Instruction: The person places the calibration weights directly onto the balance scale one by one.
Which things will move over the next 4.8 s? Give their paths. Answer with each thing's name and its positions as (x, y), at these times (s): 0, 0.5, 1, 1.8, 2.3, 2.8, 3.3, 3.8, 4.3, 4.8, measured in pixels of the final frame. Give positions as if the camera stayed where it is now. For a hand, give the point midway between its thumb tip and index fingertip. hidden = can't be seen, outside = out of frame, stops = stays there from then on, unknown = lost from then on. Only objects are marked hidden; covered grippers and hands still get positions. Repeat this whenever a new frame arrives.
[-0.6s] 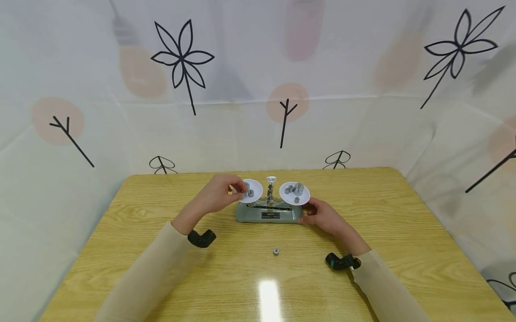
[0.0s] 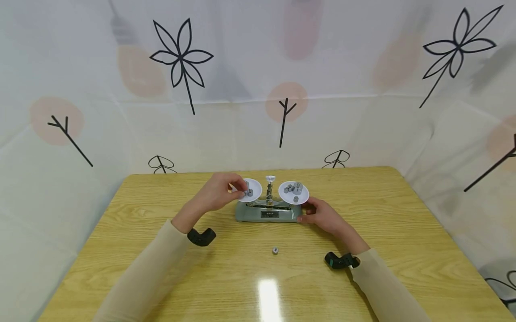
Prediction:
left hand: (252, 194) (249, 197) (253, 208) (274, 237) (283, 247) (284, 254) (284, 258) (283, 257) stops

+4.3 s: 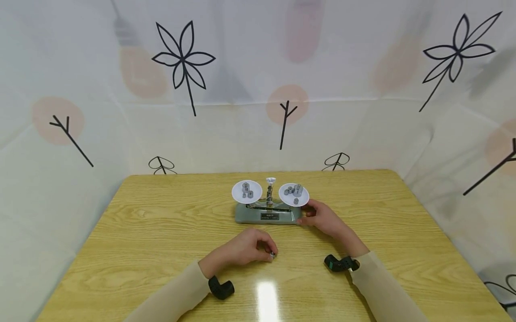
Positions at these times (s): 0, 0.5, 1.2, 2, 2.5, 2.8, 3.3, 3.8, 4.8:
small silver calibration weight: (272, 255) (272, 253) (266, 243) (252, 227) (245, 217) (243, 213) (242, 201) (242, 195) (244, 193)
left hand: (283, 259) (280, 257) (275, 247) (261, 230) (255, 221) (253, 217) (250, 204) (250, 198) (251, 196)

